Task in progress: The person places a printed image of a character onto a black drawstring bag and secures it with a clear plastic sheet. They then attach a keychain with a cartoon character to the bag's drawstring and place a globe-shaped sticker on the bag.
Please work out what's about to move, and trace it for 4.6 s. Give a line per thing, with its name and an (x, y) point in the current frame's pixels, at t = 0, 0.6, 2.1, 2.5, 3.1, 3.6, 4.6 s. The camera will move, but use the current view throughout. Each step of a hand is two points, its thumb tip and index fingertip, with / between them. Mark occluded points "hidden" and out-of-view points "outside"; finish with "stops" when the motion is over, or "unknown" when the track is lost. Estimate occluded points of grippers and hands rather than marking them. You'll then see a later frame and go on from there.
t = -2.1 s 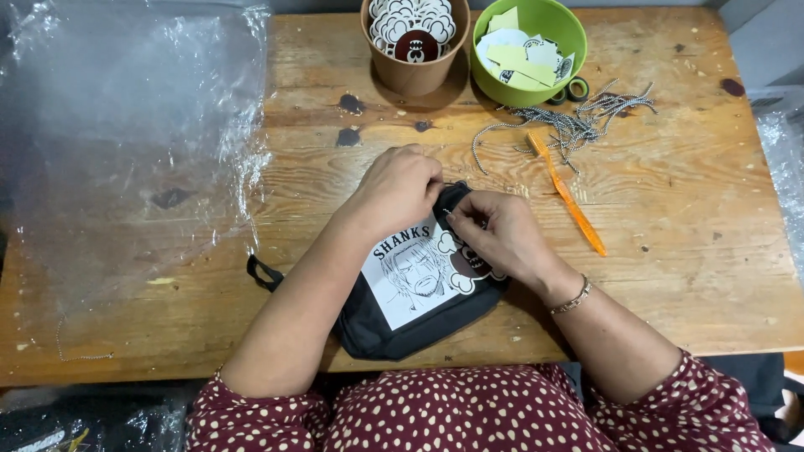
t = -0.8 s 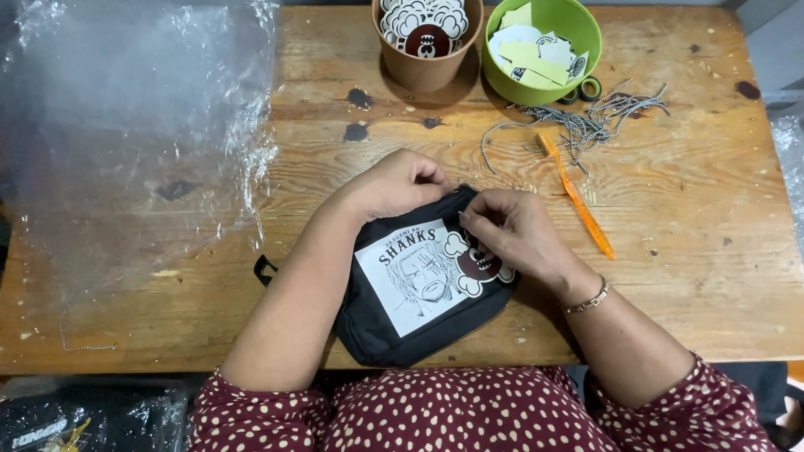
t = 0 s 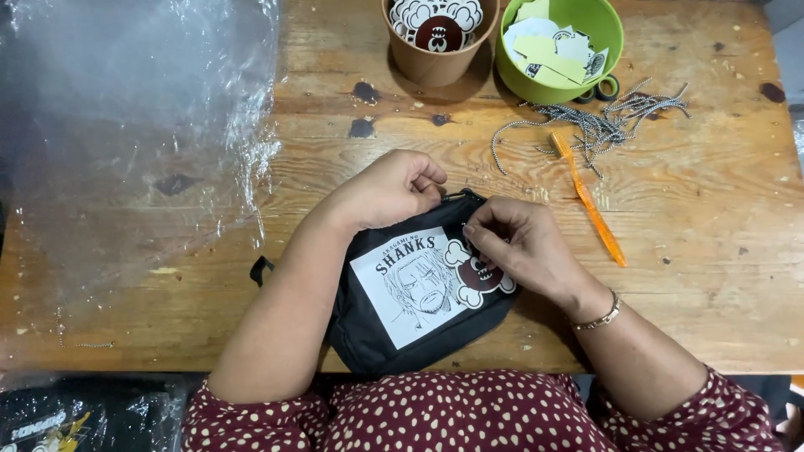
skull and crossbones keychain: (479, 274) (478, 267) (493, 250) (489, 251) (481, 256) (474, 258) (471, 244)
left hand: (437, 199)/(448, 184) (445, 195)/(453, 186) (449, 183)/(462, 176) (448, 181)/(460, 174) (459, 190)/(459, 178) (452, 188)/(451, 191) (456, 176)/(449, 186)
right hand: (472, 231)/(468, 236) (473, 220)/(469, 224) (465, 197)/(463, 192) (463, 192)/(461, 186) (460, 194)/(462, 189) (454, 196)/(458, 193) (466, 194)/(465, 187)

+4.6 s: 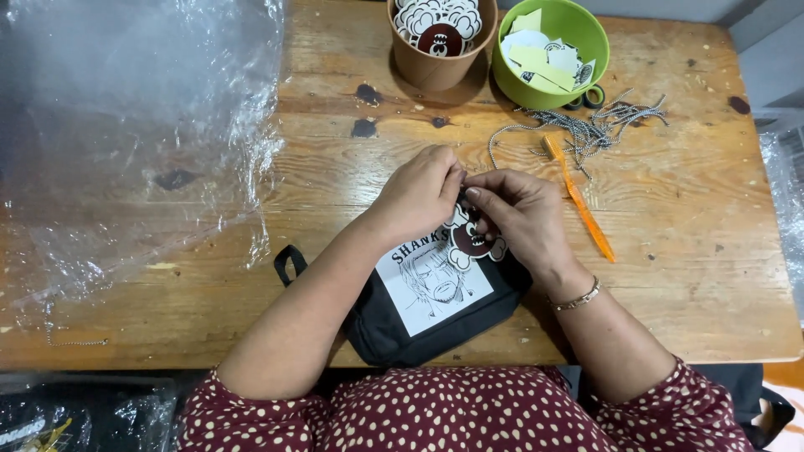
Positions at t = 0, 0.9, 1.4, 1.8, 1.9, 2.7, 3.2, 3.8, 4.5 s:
skull and crossbones keychain: (472, 237) (472, 231) (478, 232) (476, 232) (477, 231) (483, 224) (478, 217) (480, 249) (478, 249)
left hand: (459, 171)/(451, 181) (460, 172)/(462, 179) (466, 178)/(468, 183) (469, 185)/(473, 185) (470, 187)/(473, 182) (475, 188)/(477, 175) (465, 190)/(462, 174) (459, 191)/(461, 181) (458, 188)/(465, 174)
right hand: (468, 189)/(467, 183) (487, 183)/(485, 154) (486, 181)/(487, 162) (491, 180)/(488, 161) (498, 174)/(497, 155) (475, 185)/(476, 178) (480, 200)/(484, 202) (474, 214)/(478, 215) (470, 197)/(469, 200)

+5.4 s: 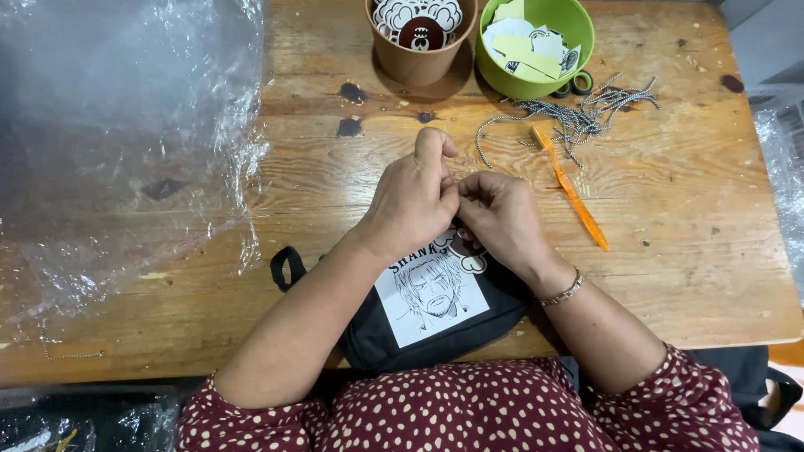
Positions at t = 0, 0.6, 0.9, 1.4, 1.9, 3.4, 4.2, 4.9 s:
black pouch with Shanks print: (432, 288) (429, 287) (429, 287) (429, 288) (426, 290) (428, 270) (431, 278) (429, 280)
skull and crossbones keychain: (466, 244) (467, 236) (467, 235) (461, 239) (456, 240) (454, 217) (459, 221) (460, 227)
left hand: (448, 189)/(449, 155) (449, 192)/(459, 185) (460, 203)/(452, 202) (448, 200)/(460, 187) (462, 194)/(463, 191) (452, 173)/(453, 174) (443, 174)/(451, 156) (452, 181)/(461, 147)
right hand: (451, 193)/(453, 194) (459, 192)/(458, 192) (465, 195)/(466, 194) (464, 199)/(459, 196) (462, 201)/(455, 202) (462, 189)/(460, 180) (466, 170)/(464, 164) (456, 189)/(449, 180)

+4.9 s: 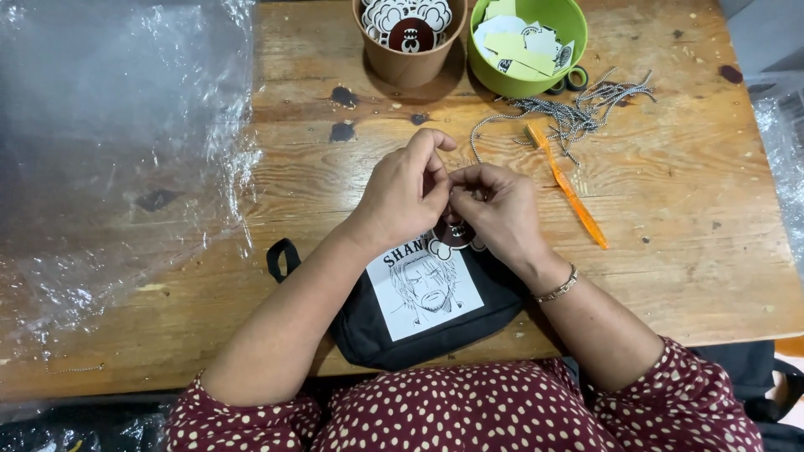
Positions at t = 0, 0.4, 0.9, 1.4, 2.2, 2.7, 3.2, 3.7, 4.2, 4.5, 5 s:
black pouch with Shanks print: (425, 285) (424, 284) (424, 284) (425, 285) (422, 290) (424, 291) (424, 289) (422, 288) (422, 290) (419, 283) (418, 270)
skull and crossbones keychain: (454, 231) (454, 229) (458, 230) (460, 230) (453, 244) (456, 240) (464, 237) (464, 234) (464, 248) (462, 250) (453, 227)
left hand: (444, 185)/(452, 150) (446, 174)/(456, 166) (441, 185)/(447, 183) (449, 191)/(450, 189) (450, 190)/(465, 183) (456, 187)/(457, 189) (449, 189)/(451, 196) (461, 237)/(453, 187) (420, 247)/(431, 204) (421, 231)/(428, 210) (424, 202)/(431, 194)
right hand: (448, 193)/(441, 183) (455, 183)/(450, 174) (452, 186)/(452, 177) (457, 185)/(460, 180) (456, 197)/(448, 191) (457, 191)/(450, 186) (472, 215)/(464, 209) (482, 213)/(476, 183) (484, 250)/(466, 215) (488, 259)/(469, 225) (477, 248)/(460, 201)

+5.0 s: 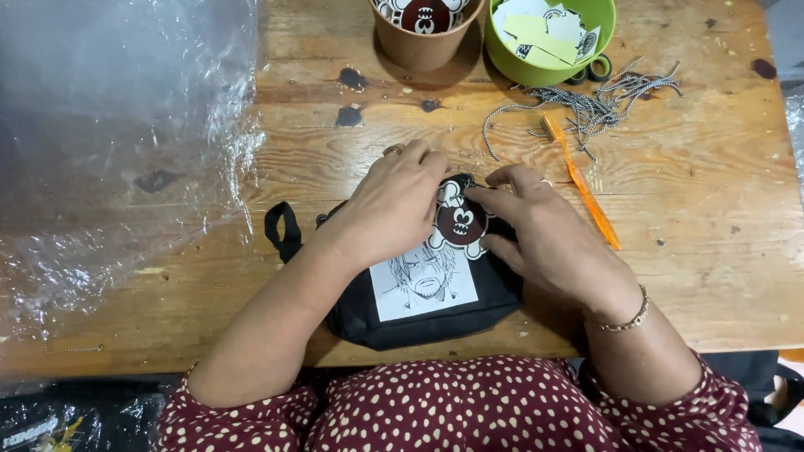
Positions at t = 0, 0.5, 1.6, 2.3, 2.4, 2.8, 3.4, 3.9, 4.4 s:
black pouch with Shanks print: (423, 265) (422, 264) (420, 243) (422, 250) (422, 250) (421, 236) (422, 243) stops
skull and crossbones keychain: (461, 221) (469, 228) (472, 206) (468, 213) (468, 213) (475, 214) (471, 215) (487, 212) (487, 212)
left hand: (433, 195)/(441, 187) (442, 205)/(441, 195) (447, 200)/(456, 186) (395, 211)/(394, 182) (388, 209)/(386, 188) (408, 174)/(414, 172) (426, 179)/(424, 178) (438, 167)/(433, 161) (505, 10)/outside
right hand: (486, 244)/(470, 194) (468, 251)/(454, 214) (512, 207)/(506, 189) (496, 215)/(477, 179) (493, 213)/(480, 169) (490, 210)/(480, 178) (467, 214)/(462, 179) (516, 183)/(513, 164) (568, 22)/(548, 7)

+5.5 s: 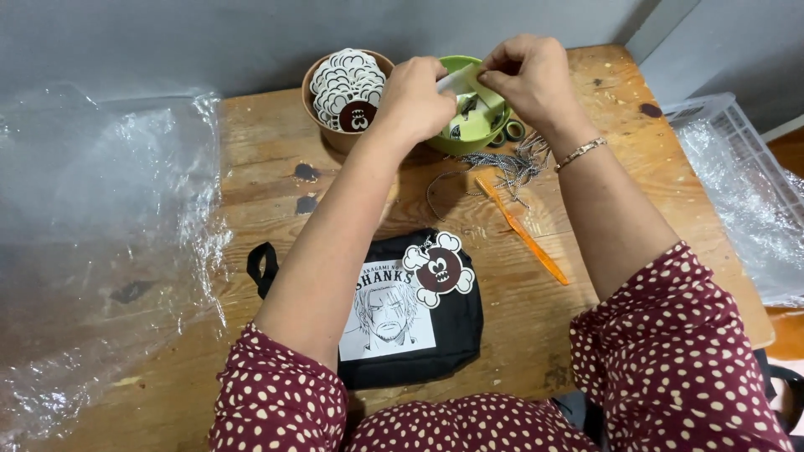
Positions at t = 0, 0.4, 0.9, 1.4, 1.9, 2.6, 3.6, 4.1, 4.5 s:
oval globe sticker: (460, 79) (470, 76) (467, 125) (391, 268) (365, 319) (352, 354) (356, 358) stops
left hand: (445, 99)/(449, 92) (432, 86)/(438, 85) (409, 133)/(421, 106) (358, 282)/(372, 264) (329, 321)/(338, 321) (318, 352)/(327, 346) (351, 380)/(329, 343) (327, 352)/(294, 330) (337, 349)/(292, 317)
right hand: (478, 77)/(481, 74) (504, 64)/(488, 61) (498, 112)/(503, 107) (437, 261)/(431, 257) (407, 299)/(399, 290) (385, 344)/(382, 333) (384, 358)/(377, 340) (393, 359)/(383, 340) (382, 380)/(381, 329)

